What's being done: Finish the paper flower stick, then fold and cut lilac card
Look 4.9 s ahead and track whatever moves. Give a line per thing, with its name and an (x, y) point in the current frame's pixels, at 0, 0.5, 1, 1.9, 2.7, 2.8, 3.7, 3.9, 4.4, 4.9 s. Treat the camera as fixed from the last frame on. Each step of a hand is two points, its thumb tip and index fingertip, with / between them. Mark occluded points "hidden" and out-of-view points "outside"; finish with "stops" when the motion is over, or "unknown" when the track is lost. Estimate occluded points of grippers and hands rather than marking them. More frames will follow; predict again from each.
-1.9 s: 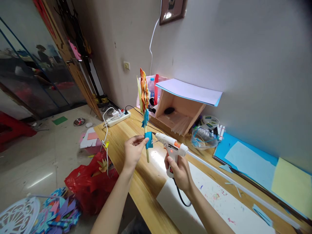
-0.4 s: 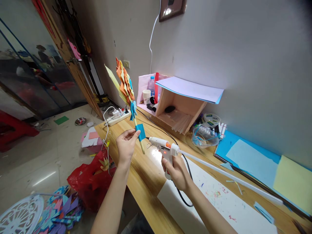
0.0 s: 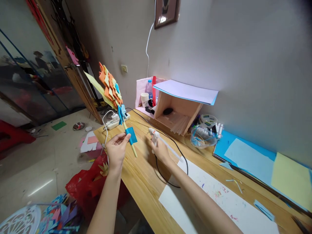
orange and yellow paper flower stick: (115, 98) (111, 89) (201, 97) (266, 98) (275, 101) (273, 100) (270, 98) (268, 99) (251, 101) (248, 103)
white hot glue gun: (155, 136) (146, 128) stops
left hand: (131, 135)/(126, 133) (133, 139)/(129, 137) (215, 157)/(210, 153) (278, 164)/(272, 158) (275, 165)/(269, 161) (272, 164)/(266, 160) (273, 171)/(261, 172) (272, 173)/(256, 171) (243, 168)/(246, 174) (261, 168)/(245, 179)
right hand: (153, 144)/(152, 144) (144, 132)/(147, 131) (218, 186)/(204, 179) (266, 188)/(249, 187) (274, 189)/(261, 198) (274, 190)/(260, 198) (275, 199)/(266, 213) (278, 202)/(267, 216) (271, 204)/(263, 221) (271, 208)/(263, 224)

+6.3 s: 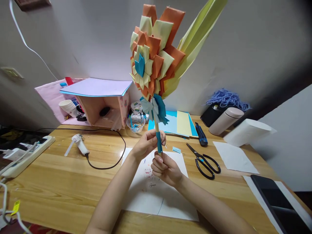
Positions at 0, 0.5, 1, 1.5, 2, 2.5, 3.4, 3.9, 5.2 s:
left hand: (157, 138)/(159, 141) (159, 138)/(161, 141) (158, 138)/(160, 142) (158, 140)/(160, 141) (158, 139)/(160, 139) (157, 141)/(158, 142) (155, 144)/(158, 148) stops
right hand: (161, 152)/(161, 163) (160, 152)/(161, 164) (160, 153)/(161, 165) (160, 154)/(161, 166) (160, 154)/(162, 167) (161, 155)/(162, 169) (162, 156)/(161, 171) stops

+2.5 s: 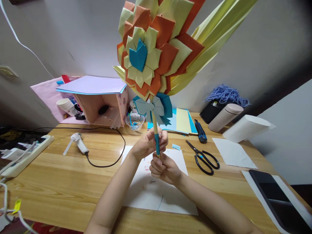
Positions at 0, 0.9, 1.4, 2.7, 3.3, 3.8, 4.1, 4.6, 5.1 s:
orange and yellow paper flower stick: (150, 72) (150, 72) (151, 72) (149, 72) (147, 72) (149, 71) (148, 73) (143, 77) (144, 76)
left hand: (156, 139)/(157, 139) (154, 141)/(157, 146) (154, 142)/(158, 149) (154, 140)/(157, 148) (154, 143)/(156, 148) (156, 139)/(159, 142) (161, 133)/(162, 126) (159, 127)/(158, 123) (159, 128)/(158, 125)
right hand: (161, 153)/(161, 166) (161, 153)/(161, 168) (162, 153)/(161, 168) (159, 155)/(161, 168) (158, 156)/(161, 169) (161, 153)/(161, 166) (160, 147)/(157, 157) (160, 143)/(154, 150) (159, 145)/(156, 153)

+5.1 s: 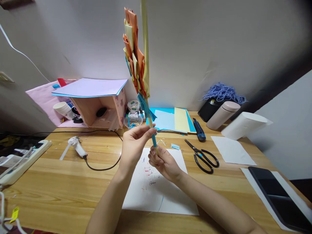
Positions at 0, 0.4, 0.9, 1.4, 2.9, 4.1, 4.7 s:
orange and yellow paper flower stick: (139, 78) (142, 76) (144, 76) (144, 76) (143, 72) (182, 56) (173, 84)
left hand: (156, 129)/(154, 126) (156, 130)/(155, 126) (156, 131)/(153, 124) (156, 131)/(153, 129) (154, 130)/(152, 128) (148, 128)/(142, 127) (148, 129)/(144, 127)
right hand: (157, 146)/(154, 155) (158, 147)/(155, 156) (158, 146)/(155, 156) (158, 145)/(155, 155) (159, 147)/(156, 157) (174, 132)/(171, 134) (169, 134)/(166, 133)

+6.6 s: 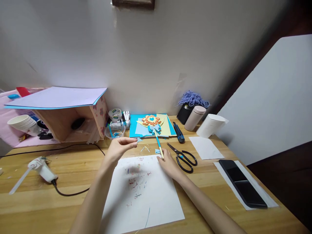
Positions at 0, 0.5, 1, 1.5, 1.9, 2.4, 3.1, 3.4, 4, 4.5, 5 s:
left hand: (139, 144)/(137, 141) (144, 145)/(147, 142) (146, 150)/(148, 146) (146, 146)/(146, 138) (136, 136)/(142, 132) (128, 132)/(146, 133) (119, 154)/(123, 153) (113, 159)/(117, 157) (119, 163)/(123, 161) (121, 162)/(125, 161) (123, 163)/(127, 162)
right hand: (158, 157)/(159, 152) (145, 146)/(141, 142) (144, 148)/(145, 150) (152, 137)/(152, 140) (151, 139)/(149, 137) (154, 141)/(151, 140) (146, 135)/(148, 134) (115, 126)/(114, 129) (118, 128)/(112, 128) (147, 147)/(145, 145) (148, 149)/(148, 152)

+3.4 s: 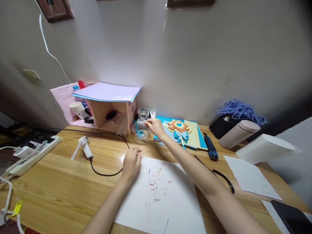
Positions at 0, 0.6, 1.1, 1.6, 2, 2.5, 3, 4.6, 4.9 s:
thin white paper strips: (168, 153) (168, 153) (168, 152) (171, 153) (145, 127) hidden hidden hidden hidden
left hand: (139, 153)/(142, 153) (143, 159)/(148, 158) (146, 159)/(149, 159) (147, 160)/(150, 161) (146, 160)/(149, 160) (148, 162)/(152, 162) (157, 162)/(160, 158) (146, 133)/(149, 130) (153, 154)/(152, 155)
right hand: (144, 123)/(142, 125) (145, 125)/(140, 124) (172, 151)/(170, 149) (172, 154)/(172, 157) (147, 127)/(145, 128) (170, 145)/(169, 146) (188, 162)/(190, 162) unknown

